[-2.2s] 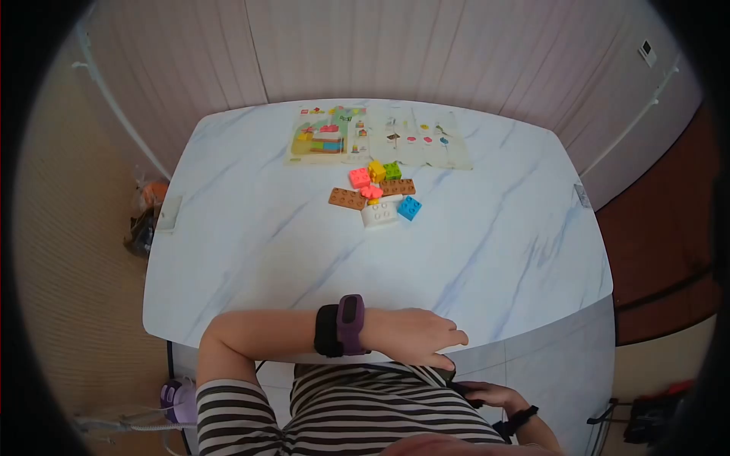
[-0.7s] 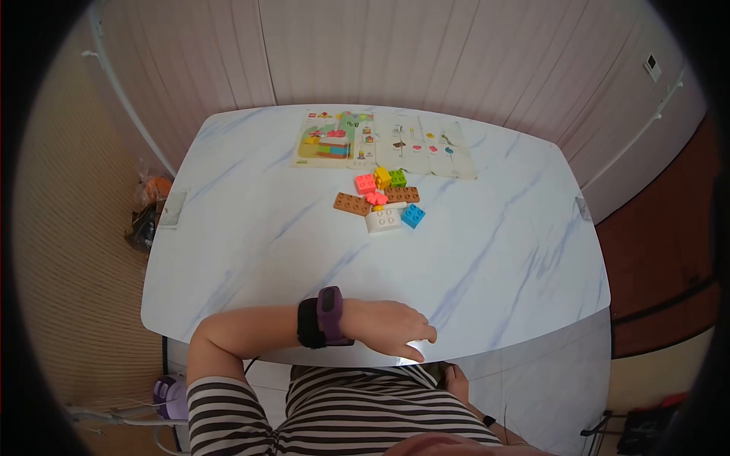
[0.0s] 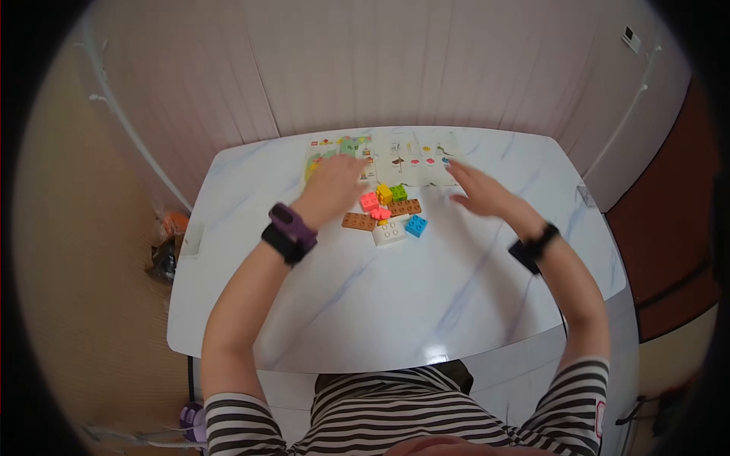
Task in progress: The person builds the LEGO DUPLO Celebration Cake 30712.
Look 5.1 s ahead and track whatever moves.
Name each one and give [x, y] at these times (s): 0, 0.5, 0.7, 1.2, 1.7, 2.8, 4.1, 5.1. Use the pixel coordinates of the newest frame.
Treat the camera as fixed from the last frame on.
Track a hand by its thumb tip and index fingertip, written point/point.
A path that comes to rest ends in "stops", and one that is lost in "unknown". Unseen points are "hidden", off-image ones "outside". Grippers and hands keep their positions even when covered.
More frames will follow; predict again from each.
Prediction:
left hand: [364, 188]/[361, 168] [327, 140]/[314, 118] [328, 139]/[314, 117] [334, 141]/[317, 120] unknown
right hand: [453, 199]/[450, 168] [404, 137]/[412, 112] [403, 140]/[411, 112] unknown

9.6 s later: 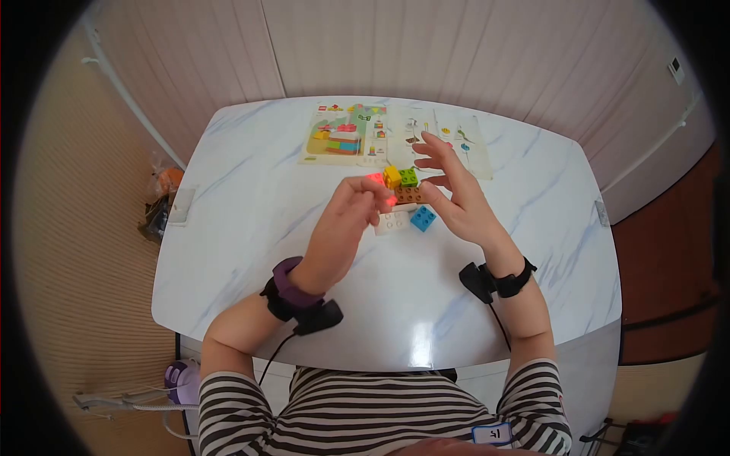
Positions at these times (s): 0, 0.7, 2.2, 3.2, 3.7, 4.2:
brown 2x4 DUPLO plate: [360, 206] [363, 208] [372, 252] [389, 244] [389, 242] [383, 245]
blue 2x2 DUPLO brick: [422, 218] [422, 218] hidden [420, 221] [426, 225] [414, 230]
left hand: [368, 195]/[382, 189] [347, 219]/[352, 189] [353, 249]/[353, 236] [367, 251]/[369, 228] stops
right hand: [421, 186]/[424, 135] [410, 217]/[397, 194] [405, 233]/[401, 224] [423, 230]/[430, 213] [433, 236]/[429, 210] [424, 241]/[421, 218]

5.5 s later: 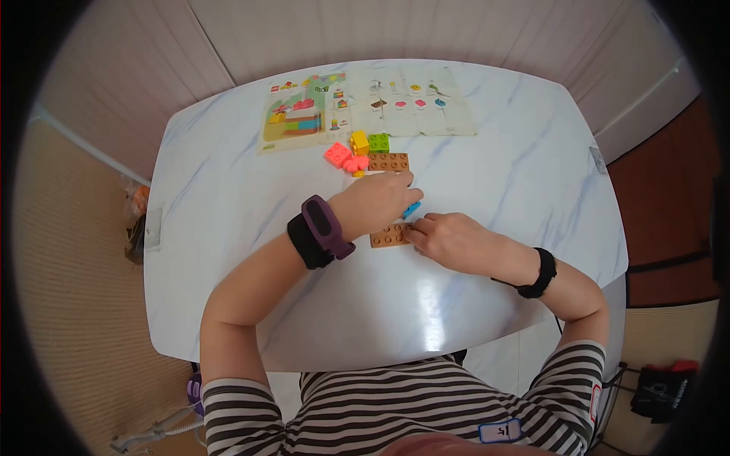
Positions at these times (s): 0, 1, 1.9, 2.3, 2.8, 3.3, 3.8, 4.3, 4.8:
brown 2x4 DUPLO plate: [390, 236] [368, 227] [369, 226] [368, 226] [367, 226] [367, 228] [366, 224] stops
blue 2x2 DUPLO brick: [411, 209] [353, 226] [353, 227] [352, 227] [350, 227] [349, 229] [348, 225] stops
left hand: [401, 212]/[409, 198] [344, 238]/[346, 218] [341, 240]/[340, 224] [342, 240]/[342, 225] [338, 250]/[339, 222] [339, 245]/[335, 224] [339, 242]/[334, 220] stops
right hand: [425, 243]/[418, 236] [389, 231]/[388, 228] [388, 235]/[391, 221] [388, 234]/[390, 220] [387, 235]/[385, 217] [412, 180]/[408, 167] [390, 149]/[386, 130] [400, 151]/[393, 135] [410, 159]/[399, 143]

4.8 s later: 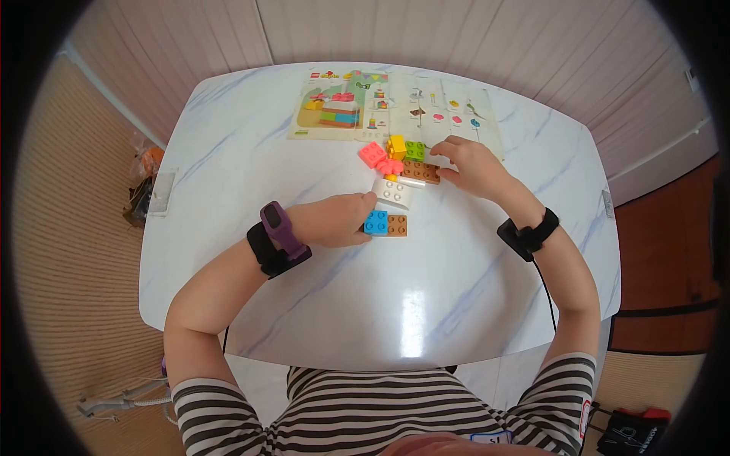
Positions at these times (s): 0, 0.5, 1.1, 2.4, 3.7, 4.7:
coral pink 2x2 DUPLO brick: [372, 155] [372, 155] [372, 155] [413, 189] [433, 229] [399, 224]
right hand: [443, 172]/[436, 155] [440, 179]/[433, 166] [429, 167]/[422, 149] [421, 200]/[404, 180] [441, 240]/[437, 219] [405, 236]/[407, 213]

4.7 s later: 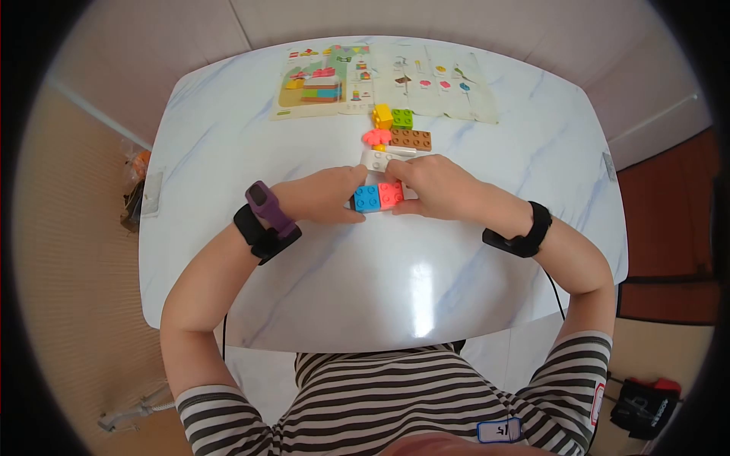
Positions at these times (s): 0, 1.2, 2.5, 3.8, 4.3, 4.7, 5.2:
lime green 2x2 DUPLO brick: [401, 119] [401, 119] [401, 119] [401, 119] [410, 120] [409, 120] [363, 177]
left hand: [357, 217]/[353, 192] [358, 220]/[354, 189] [362, 221]/[358, 198] [350, 206]/[349, 183] [399, 124]/[407, 107] [400, 124]/[409, 107] [360, 191]/[374, 163]
right hand: [398, 207]/[398, 183] [397, 196]/[391, 185] [399, 203]/[402, 193] [449, 163]/[443, 152] [401, 224]/[403, 199] [397, 219]/[405, 199] [404, 213]/[400, 189]

